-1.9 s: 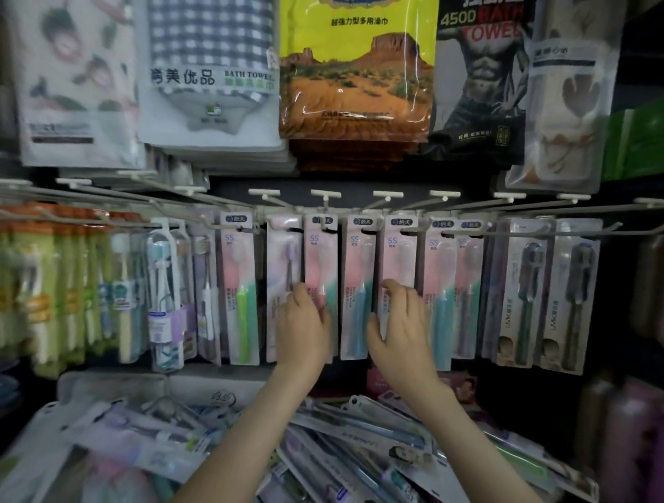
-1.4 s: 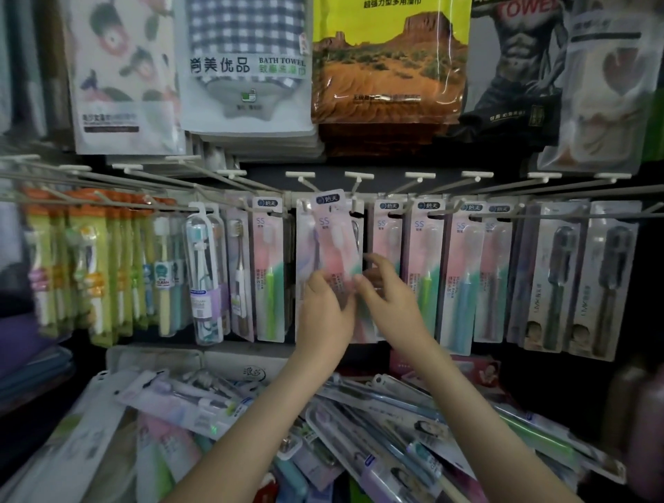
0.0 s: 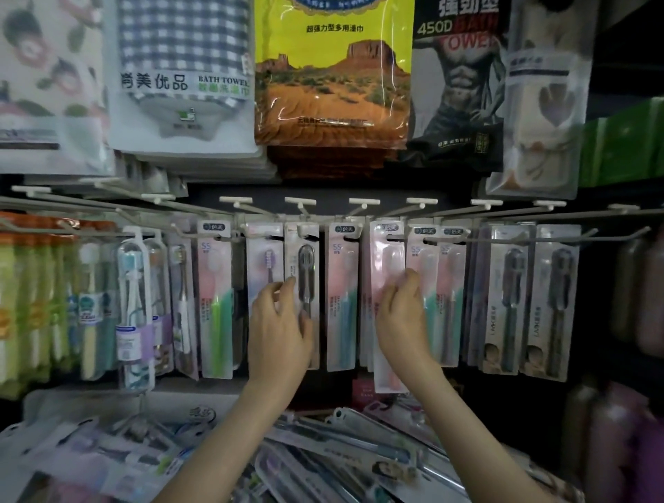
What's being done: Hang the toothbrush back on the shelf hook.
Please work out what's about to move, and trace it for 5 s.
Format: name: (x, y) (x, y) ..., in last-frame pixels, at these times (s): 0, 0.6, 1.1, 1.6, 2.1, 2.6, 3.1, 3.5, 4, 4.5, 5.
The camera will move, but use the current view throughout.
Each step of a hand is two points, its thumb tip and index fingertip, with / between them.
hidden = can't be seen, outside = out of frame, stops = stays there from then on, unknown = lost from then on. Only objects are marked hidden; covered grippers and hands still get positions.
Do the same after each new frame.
pink pack with blue toothbrush: (342, 296) (342, 296) (342, 296) (347, 289) (344, 304) (328, 309) (443, 305) (464, 293) (453, 301) (458, 294) (458, 294)
left hand: (301, 318)/(292, 283) (396, 338)/(396, 286) (333, 320)/(331, 278) (288, 346)/(300, 285) (290, 345)/(287, 284) (282, 333)/(272, 274) (396, 322)/(390, 273) (407, 320)/(408, 273) (400, 325)/(402, 280) (423, 341)/(427, 295) (464, 338)/(477, 290)
right hand: (391, 281)/(395, 274) (456, 308)/(477, 281) (413, 296)/(423, 264) (331, 305)/(361, 270) (320, 309)/(356, 281) (300, 325)/(331, 291) (423, 328)/(453, 301) (444, 299)/(474, 293) (436, 299)/(462, 289) (527, 319)/(573, 295) (530, 290)/(579, 276)

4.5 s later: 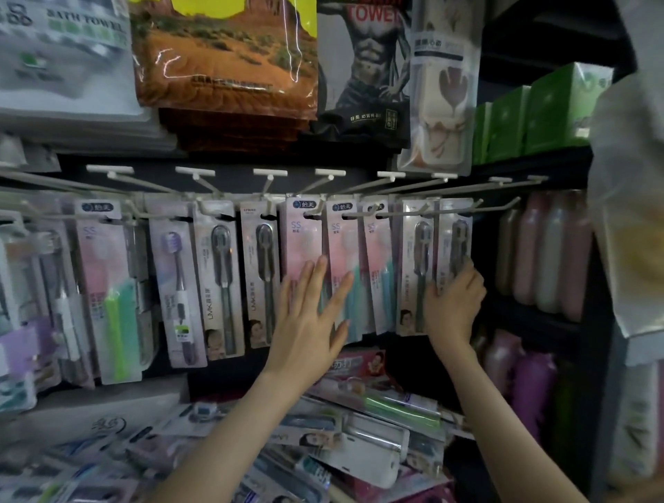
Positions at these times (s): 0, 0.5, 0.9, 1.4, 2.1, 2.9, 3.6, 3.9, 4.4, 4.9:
beige pack with dark toothbrush: (453, 264) (455, 265) (454, 267) (454, 267) (449, 260) (443, 295) (239, 284) (255, 278) (255, 281) (258, 270)
left hand: (343, 314)/(345, 269) (382, 307)/(390, 261) (339, 302)/(344, 271) (198, 326)/(178, 286) (382, 311)/(391, 264) (357, 329)/(367, 286) (192, 330)/(178, 270) (198, 329)/(183, 266) (206, 327)/(194, 259) (353, 307)/(353, 260)
right hand: (432, 284)/(467, 260) (435, 258)/(472, 243) (391, 270)/(428, 245) (256, 303)/(265, 271) (428, 266)/(467, 249) (426, 319)/(460, 288) (234, 315)/(258, 265) (239, 300)/(277, 261) (234, 275)/(275, 254) (418, 288)/(433, 262)

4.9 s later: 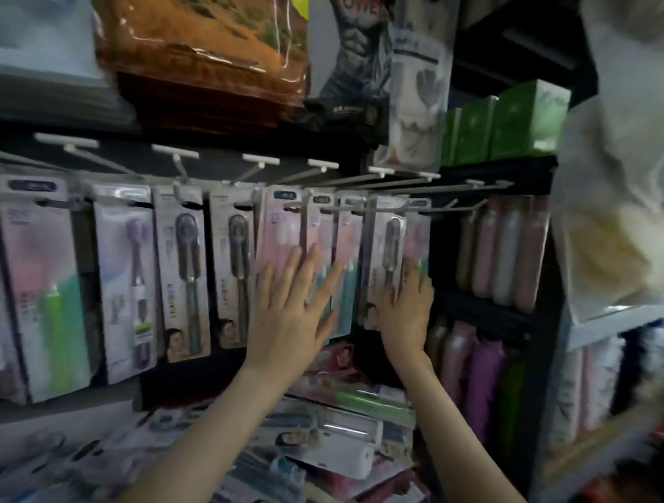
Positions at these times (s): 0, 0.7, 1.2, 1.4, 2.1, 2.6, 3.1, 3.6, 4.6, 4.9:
beige pack with gray-green toothbrush: (385, 264) (390, 256) (358, 297) (262, 305) (191, 275) (206, 260) (192, 277) (182, 277) stops
pink pack with blue toothbrush: hidden hidden (381, 262) (381, 262) (381, 262) (381, 262) (381, 262) (381, 262) (396, 284) (378, 281)
left hand: (332, 303)/(333, 255) (333, 303)/(338, 252) (293, 321)/(286, 269) (202, 333)/(189, 278) (129, 333)/(114, 273) (132, 346)/(117, 285) (149, 341)/(133, 278) (342, 293)/(353, 243) (321, 293)/(332, 242) (316, 282)/(299, 232)
right hand: (391, 284)/(406, 259) (379, 269)/(404, 242) (349, 330)/(371, 290) (259, 340)/(281, 289) (170, 284)/(217, 237) (195, 283)/(224, 242) (174, 291)/(218, 257) (391, 268)/(420, 245) (381, 294)/(400, 266) (366, 298)/(385, 261)

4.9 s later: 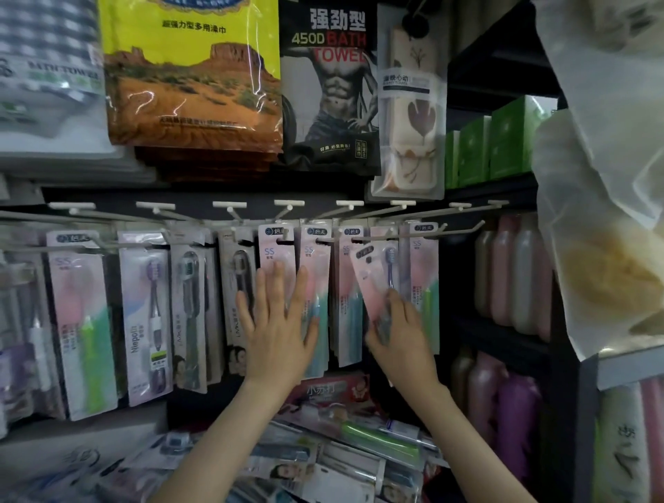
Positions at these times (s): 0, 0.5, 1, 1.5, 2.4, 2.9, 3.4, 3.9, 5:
pink pack with blue toothbrush: (378, 309) (364, 303) (359, 290) stops
pink pack with green toothbrush: (424, 287) (424, 287) (424, 287) (425, 283) (432, 288) (379, 325) (327, 305) (306, 307) (306, 307)
pink pack with green toothbrush: (82, 324) (82, 324) (82, 324) (82, 324) (82, 324) (82, 324) (82, 324) (82, 324) (44, 337)
left hand: (314, 311)/(294, 263) (310, 315)/(298, 268) (302, 317)/(298, 271) (366, 319)/(357, 274) (371, 326)/(368, 277) (329, 311)/(319, 267) (285, 314)/(272, 267) (111, 370)/(97, 315) (80, 337)/(26, 340)
right hand: (370, 326)/(389, 287) (351, 316)/(381, 277) (347, 293)/(378, 260) (402, 294)/(438, 266) (423, 286)/(434, 254) (379, 348)/(380, 303) (312, 290)/(339, 259) (232, 342)/(254, 292) (75, 343)/(84, 322)

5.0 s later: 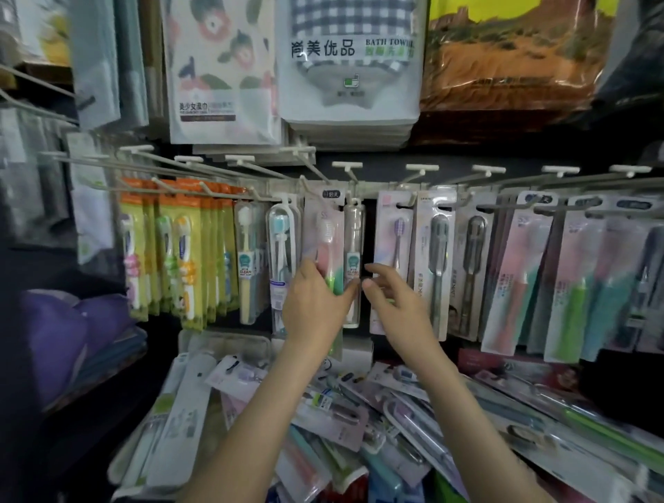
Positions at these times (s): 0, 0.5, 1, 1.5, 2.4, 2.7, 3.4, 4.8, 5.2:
pink pack with green toothbrush: (330, 270) (442, 283) (613, 297) (588, 271) (580, 281) stops
lilac pack with purple toothbrush: (392, 259) (392, 259) (392, 259) (392, 259) (392, 259) (392, 259) (392, 259) (391, 264) (375, 266)
left hand: (358, 274)/(319, 270) (451, 327)/(418, 297) (609, 333)/(604, 311) (516, 305)/(519, 251) (441, 335)/(436, 280) (385, 330)/(377, 278) (401, 327)/(389, 278) (403, 277)/(377, 271) (365, 272)/(368, 282)
right hand: (365, 279)/(362, 263) (451, 292)/(431, 308) (594, 290)/(621, 256) (572, 269)/(612, 227) (497, 316)/(535, 273) (422, 290)/(454, 251) (417, 276)/(460, 229) (455, 302)/(469, 263) (435, 297)/(452, 262)

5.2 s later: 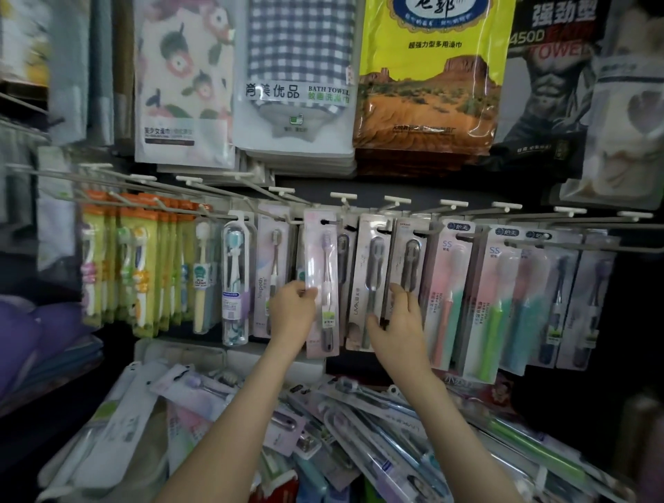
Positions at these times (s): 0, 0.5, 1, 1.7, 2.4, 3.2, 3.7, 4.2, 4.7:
lilac pack with purple toothbrush: (322, 282) (399, 329) (631, 357) (585, 308) (577, 310) (577, 310) (577, 310) hidden hidden
left hand: (312, 287)/(315, 297) (396, 347)/(401, 347) (530, 344)/(530, 288) (513, 327)/(524, 278) (377, 407)/(374, 361) (122, 450)/(135, 395) (158, 374)/(163, 329) (240, 338)/(238, 282) (240, 329)/(240, 277)
right hand: (370, 312)/(388, 281) (384, 319)/(417, 279) (610, 343)/(648, 307) (556, 293)/(592, 264) (399, 398)/(406, 359) (184, 423)/(203, 371) (245, 350)/(267, 320) (258, 290)/(283, 276) (275, 293)/(298, 259)

